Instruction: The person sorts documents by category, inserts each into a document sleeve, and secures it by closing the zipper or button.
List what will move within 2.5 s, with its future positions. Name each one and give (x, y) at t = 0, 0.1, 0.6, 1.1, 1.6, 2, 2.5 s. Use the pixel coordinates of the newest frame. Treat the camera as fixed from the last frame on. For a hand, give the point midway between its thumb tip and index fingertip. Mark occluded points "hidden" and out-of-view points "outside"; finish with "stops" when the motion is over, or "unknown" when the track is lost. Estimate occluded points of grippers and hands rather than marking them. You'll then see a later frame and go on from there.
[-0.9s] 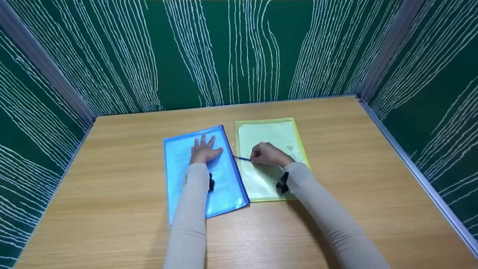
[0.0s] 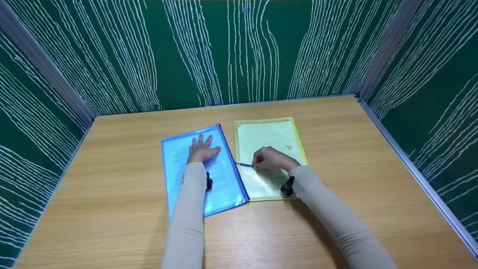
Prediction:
right hand: (265, 166) (265, 167) (270, 173) (274, 180) (282, 186) (284, 187) unknown

